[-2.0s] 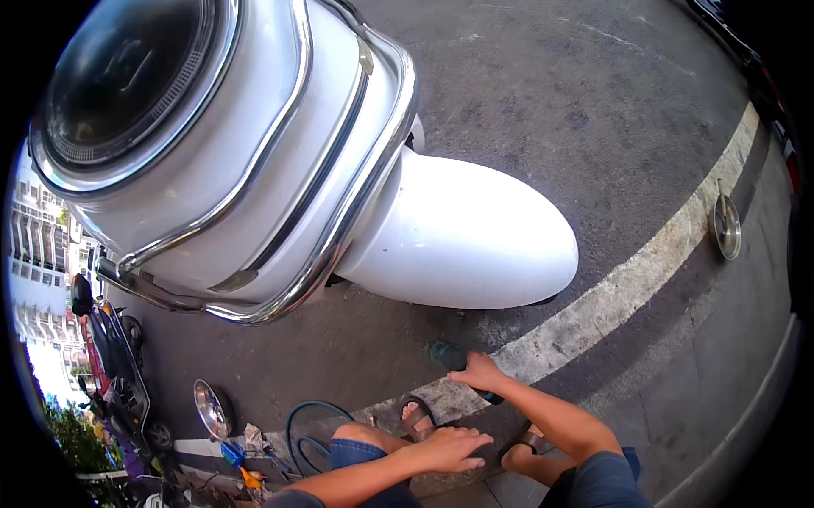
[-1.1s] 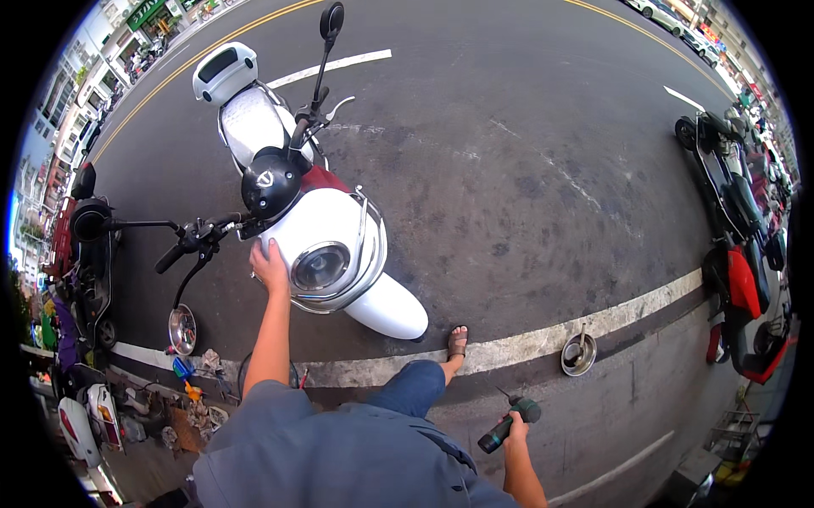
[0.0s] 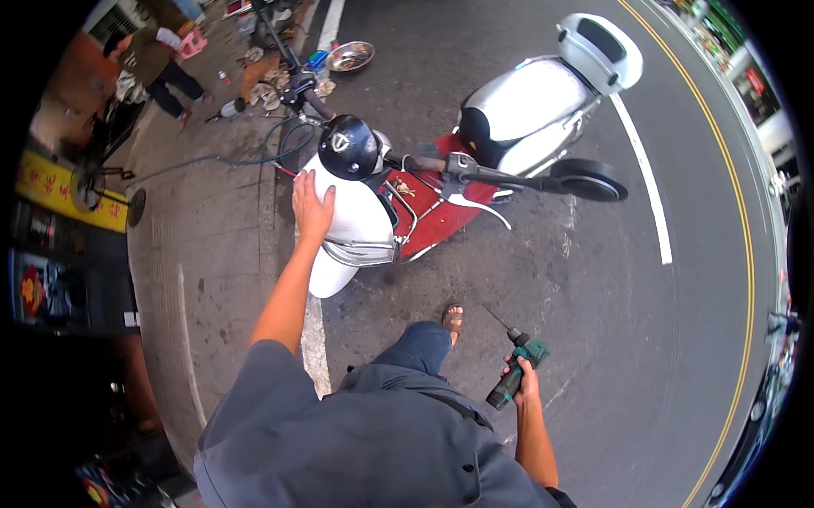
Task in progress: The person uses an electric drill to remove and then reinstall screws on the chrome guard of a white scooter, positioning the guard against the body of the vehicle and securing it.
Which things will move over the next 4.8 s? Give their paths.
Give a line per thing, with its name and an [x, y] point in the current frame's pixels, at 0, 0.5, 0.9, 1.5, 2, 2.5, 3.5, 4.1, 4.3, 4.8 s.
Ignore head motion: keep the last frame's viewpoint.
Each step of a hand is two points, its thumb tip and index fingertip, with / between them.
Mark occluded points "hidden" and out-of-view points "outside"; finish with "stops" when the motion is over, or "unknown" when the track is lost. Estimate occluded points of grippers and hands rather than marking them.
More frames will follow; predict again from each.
teal cordless drill: [525, 357] [514, 254] [501, 223] [446, 202] [442, 192] [430, 167] [422, 144] [426, 142] [432, 147] [453, 160]
left hand: [332, 189]/[311, 170] [469, 231]/[461, 223] [449, 211]/[456, 212] [348, 301]/[316, 302] [336, 273]/[306, 274] [339, 281]/[321, 274] [336, 262]/[320, 254] [357, 220]/[333, 203] [359, 219]/[340, 203] [366, 211]/[339, 203]
right hand: [520, 358]/[516, 355] [511, 260]/[504, 262] [502, 233]/[496, 234] [457, 212]/[436, 215] [447, 204]/[427, 197] [437, 175]/[419, 173] [431, 160]/[410, 147] [433, 159]/[415, 146] [439, 162]/[421, 152] [458, 174]/[443, 169]

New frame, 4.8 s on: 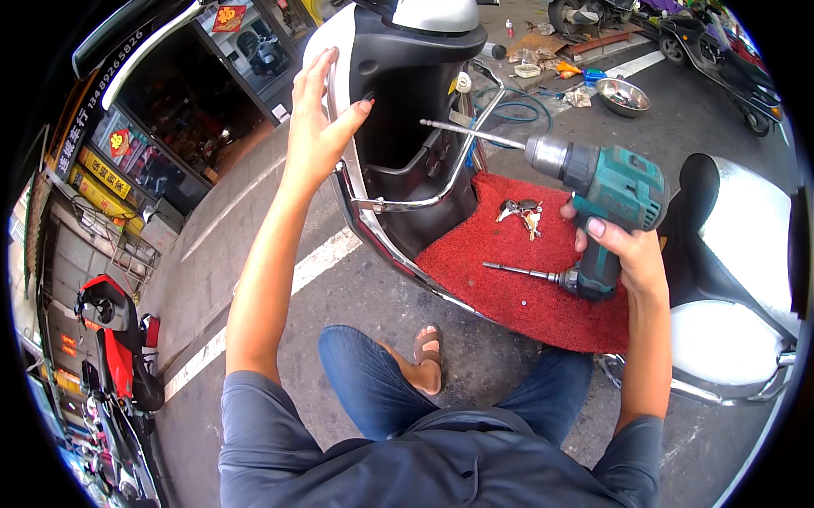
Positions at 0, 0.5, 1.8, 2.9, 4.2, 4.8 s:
teal cordless drill: [608, 193] [524, 253] [464, 305] [477, 287] [491, 279] [553, 324]
left hand: [366, 106]/[334, 54] [341, 94]/[322, 63] [309, 140]/[312, 113] [300, 157]/[302, 134] [351, 207]/[364, 208] [450, 300]/[461, 303]
right hand: [593, 223]/[580, 197] [504, 282]/[499, 253] [453, 316]/[442, 307] [465, 306]/[464, 287] [476, 296]/[474, 282] [540, 335]/[537, 322]

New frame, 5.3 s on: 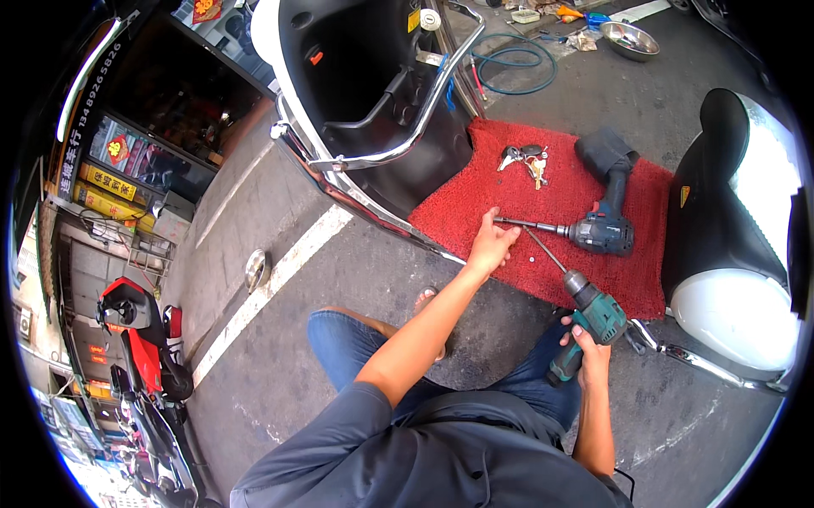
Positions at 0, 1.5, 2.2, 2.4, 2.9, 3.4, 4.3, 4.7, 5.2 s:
teal cordless drill: [594, 317] [489, 289] [497, 255] [499, 257] [501, 260] [500, 262] [499, 264] [503, 265] [503, 280]
left hand: [509, 230]/[495, 215] [393, 193]/[419, 214] [389, 234]/[396, 236] [392, 238]/[386, 235] [396, 218]/[393, 218] stops
right hand: [573, 328]/[575, 310] [476, 300]/[473, 294] [483, 265]/[476, 261] [487, 267]/[480, 264] [487, 273]/[481, 270] [487, 275]/[480, 271] [485, 277]/[479, 273] [488, 274]/[482, 272] [490, 290]/[484, 285]

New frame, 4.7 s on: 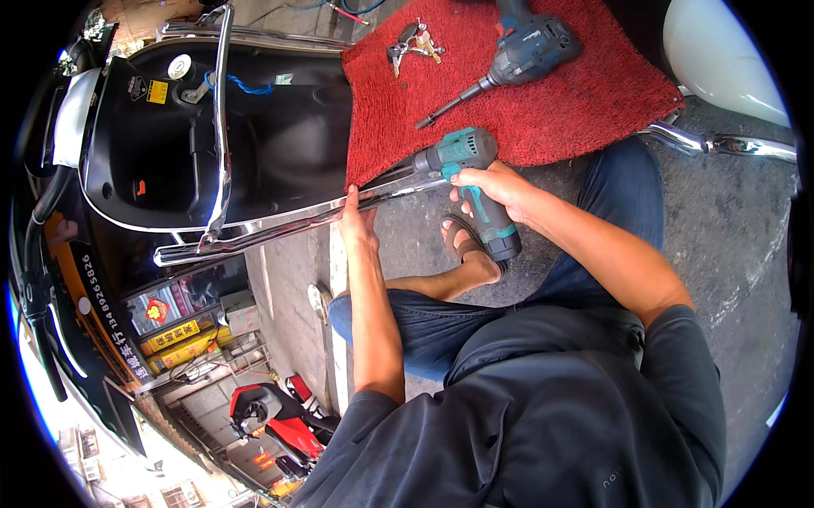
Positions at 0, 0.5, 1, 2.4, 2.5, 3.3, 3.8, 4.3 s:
teal cordless drill: [466, 159] [474, 175] [517, 166] [524, 166] [503, 182] [477, 210] [470, 193] [471, 190]
left hand: [351, 186]/[351, 188] [352, 187]/[353, 187] [356, 214]/[351, 212] [477, 179]/[506, 167] [478, 186]/[502, 174] [467, 210]/[489, 200] [476, 198]/[488, 205] [478, 197]/[487, 200]
right hand: [454, 180]/[451, 181] [466, 195]/[461, 193] [515, 187]/[504, 178] [513, 191]/[523, 152] [512, 198]/[517, 155] [458, 135]/[462, 140] [447, 132]/[452, 134] [445, 134]/[450, 136]

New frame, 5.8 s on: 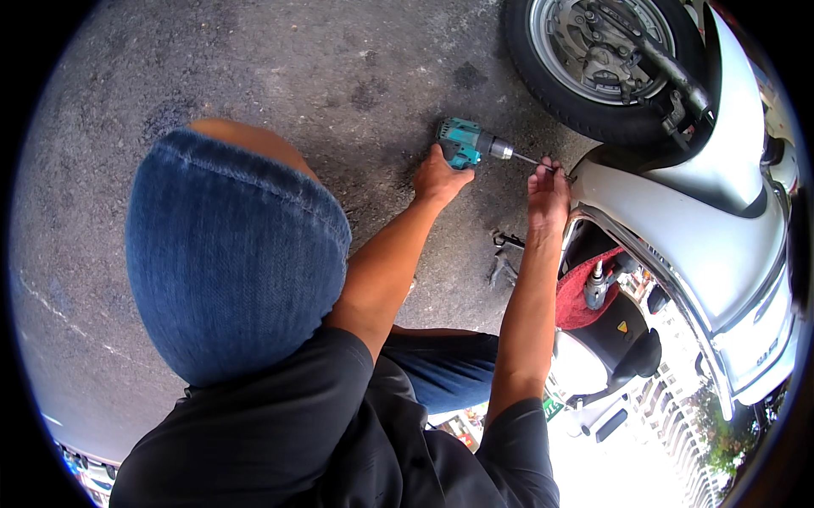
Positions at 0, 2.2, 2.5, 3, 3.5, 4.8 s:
teal cordless drill: [463, 142] [582, 66] [588, 49] [603, 38] stops
left hand: [470, 173]/[441, 153] [539, 98]/[540, 75] [544, 88]/[545, 62] [546, 74]/[548, 55] [550, 79]/[547, 62] [563, 81]/[562, 66]

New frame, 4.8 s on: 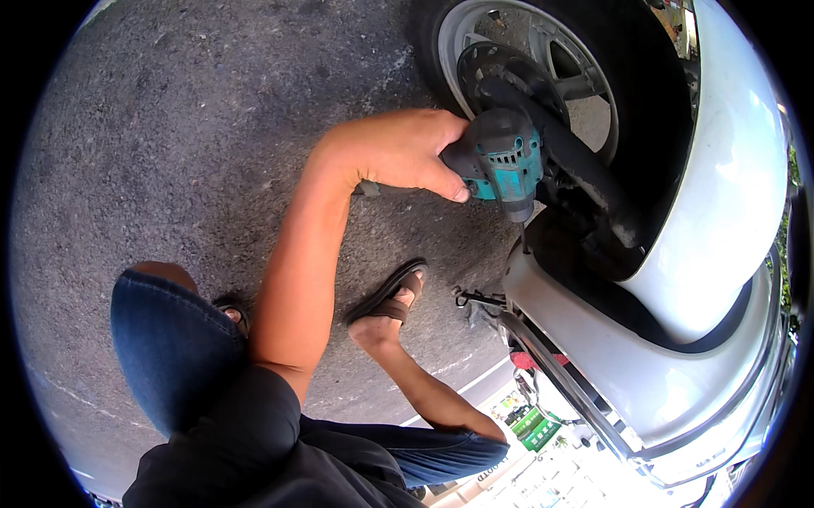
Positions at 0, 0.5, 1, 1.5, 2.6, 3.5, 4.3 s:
teal cordless drill: [496, 161] [486, 163] [425, 163] [349, 229] [382, 351] [382, 351] hidden
dark blue impact wrench with long socket: [567, 337] [567, 337] [567, 337] [567, 337] [567, 337] [548, 331] [527, 394]
left hand: [463, 202]/[472, 162] [448, 198]/[459, 156] [396, 182]/[389, 158] [349, 211]/[344, 208] [662, 462]/[682, 471] [660, 451]/[682, 465] [563, 447]/[596, 447]
right hand: [420, 285]/[397, 264] [418, 288]/[403, 267] [511, 371]/[521, 325] unknown

